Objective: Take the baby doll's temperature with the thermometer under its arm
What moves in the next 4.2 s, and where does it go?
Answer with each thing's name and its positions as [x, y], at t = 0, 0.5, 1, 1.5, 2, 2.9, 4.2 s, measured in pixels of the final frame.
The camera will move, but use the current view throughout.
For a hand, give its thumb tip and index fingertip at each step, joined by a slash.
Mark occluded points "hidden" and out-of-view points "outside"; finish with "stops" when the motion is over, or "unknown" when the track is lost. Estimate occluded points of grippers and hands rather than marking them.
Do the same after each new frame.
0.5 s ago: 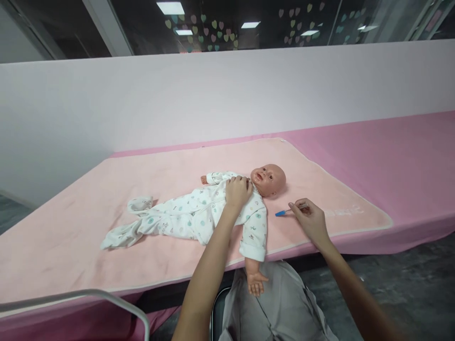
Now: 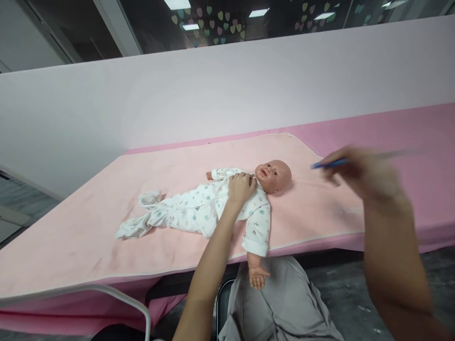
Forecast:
thermometer with blue end: [348, 161] [311, 188] [286, 206] [281, 209] [284, 205] stops
white patterned baby onesie: [212, 207] [212, 207] [212, 207] [212, 207] [207, 205] [204, 206] [201, 210]
left hand: [254, 179]/[252, 180] [251, 186]/[252, 184] [249, 184]/[253, 181] [245, 183]/[252, 181] [243, 182]/[247, 174] [241, 184]/[244, 174] [233, 197]/[233, 191]

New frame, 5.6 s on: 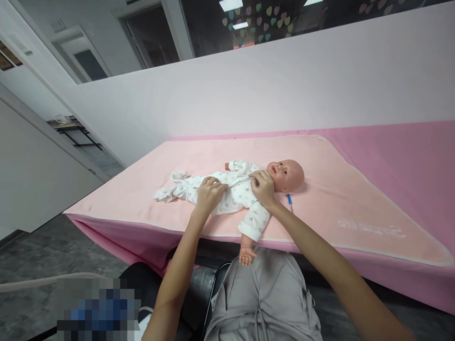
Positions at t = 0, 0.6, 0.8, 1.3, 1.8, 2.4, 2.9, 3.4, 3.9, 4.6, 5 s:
thermometer with blue end: [291, 207] [291, 207] [291, 207] [292, 207] [296, 211] [256, 174] hidden hidden hidden hidden hidden
white patterned baby onesie: [227, 194] [233, 193] [233, 193] [214, 190] [209, 193] [203, 192] [208, 190] stops
left hand: [224, 188]/[228, 189] [228, 188]/[232, 191] [229, 192]/[232, 192] [246, 162]/[247, 154] [253, 176]/[254, 178] [248, 166]/[249, 169] [243, 164]/[245, 161] [247, 168]/[242, 167] [254, 172]/[242, 170] stops
right hand: [257, 180]/[248, 178] [256, 180]/[248, 179] [256, 180]/[248, 179] [296, 198]/[293, 198] [299, 223]/[303, 224] [254, 176]/[255, 181] [256, 174]/[254, 176] [256, 176]/[252, 178] [271, 165]/[267, 161] [295, 161]/[285, 164] [297, 161]/[298, 154]

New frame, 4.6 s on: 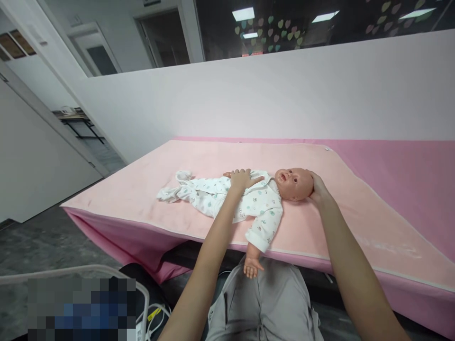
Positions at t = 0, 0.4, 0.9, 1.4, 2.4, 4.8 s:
left hand: [264, 178]/[249, 172] [263, 178]/[249, 173] [262, 177]/[249, 174] [261, 177]/[249, 173] [261, 177]/[250, 172] [255, 174]/[257, 170]
right hand: [305, 169]/[294, 171] [309, 170]/[310, 163] [303, 171]/[300, 166] unknown

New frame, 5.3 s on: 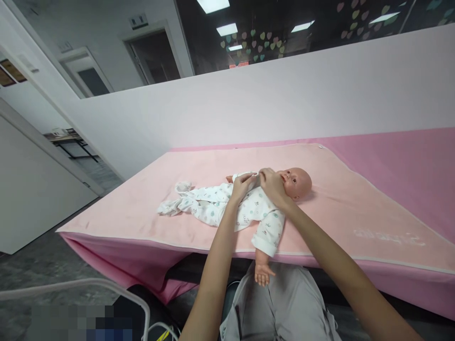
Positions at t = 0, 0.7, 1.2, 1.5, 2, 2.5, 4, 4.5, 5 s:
thermometer with blue end: hidden [262, 168] [320, 217] [319, 217] stops
left hand: [256, 177]/[258, 175] [243, 170]/[245, 167] [265, 183]/[266, 182] [262, 181]/[266, 182] [262, 181]/[265, 180] [264, 184]/[267, 182] [251, 196]/[252, 192] [246, 194]/[252, 190] [246, 194]/[251, 190]
right hand: [264, 172]/[259, 174] [282, 166]/[279, 164] [337, 227]/[334, 222] [297, 194]/[292, 192] [268, 188]/[262, 181] [267, 186]/[261, 183] [252, 194]/[247, 190] [254, 191]/[249, 190] [255, 189]/[248, 189]

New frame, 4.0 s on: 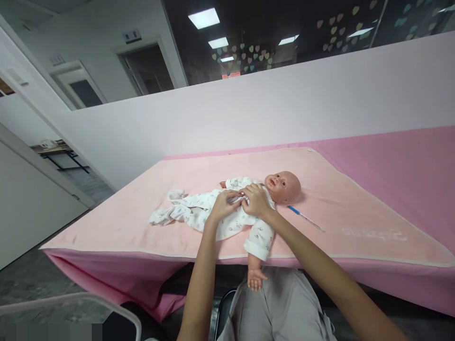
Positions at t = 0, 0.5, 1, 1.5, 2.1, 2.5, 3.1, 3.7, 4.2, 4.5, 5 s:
left hand: [242, 201]/[244, 197] [238, 200]/[243, 195] [237, 199]/[243, 195] [238, 199]/[243, 195] [237, 199]/[242, 196] [237, 198]/[241, 194] [242, 200]/[244, 199] [239, 199]/[240, 198] [226, 209]/[228, 202] stops
right hand: [244, 199]/[239, 196] [246, 195]/[240, 195] [246, 194]/[239, 194] [246, 194]/[239, 193] [245, 193]/[239, 194] [244, 193]/[240, 194] [245, 195]/[241, 196] [246, 195]/[241, 196] [229, 204]/[229, 205] stops

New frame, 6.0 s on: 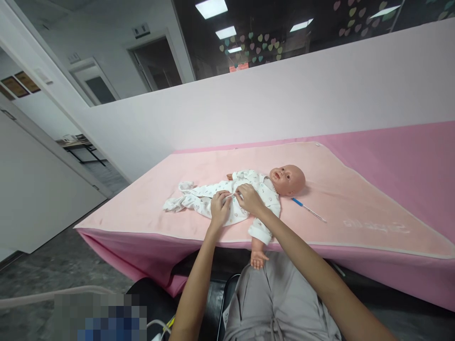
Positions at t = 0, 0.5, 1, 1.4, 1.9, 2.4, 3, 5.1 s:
white patterned baby onesie: [212, 200] [211, 200] [212, 199] [211, 200] [218, 202] [219, 200] [220, 200] [224, 195]
left hand: [230, 197]/[232, 196] [233, 199]/[234, 195] [231, 197]/[232, 196] [227, 196]/[230, 194] [203, 202]/[206, 201] [211, 192]/[212, 193] [216, 191]/[217, 193] [200, 207]/[205, 199]
right hand: [236, 193]/[236, 196] [238, 192]/[235, 193] [234, 196]/[234, 198] [234, 198]/[233, 197] [235, 197]/[233, 198] [235, 197]/[234, 197] [235, 196]/[234, 197] [208, 204]/[207, 197]

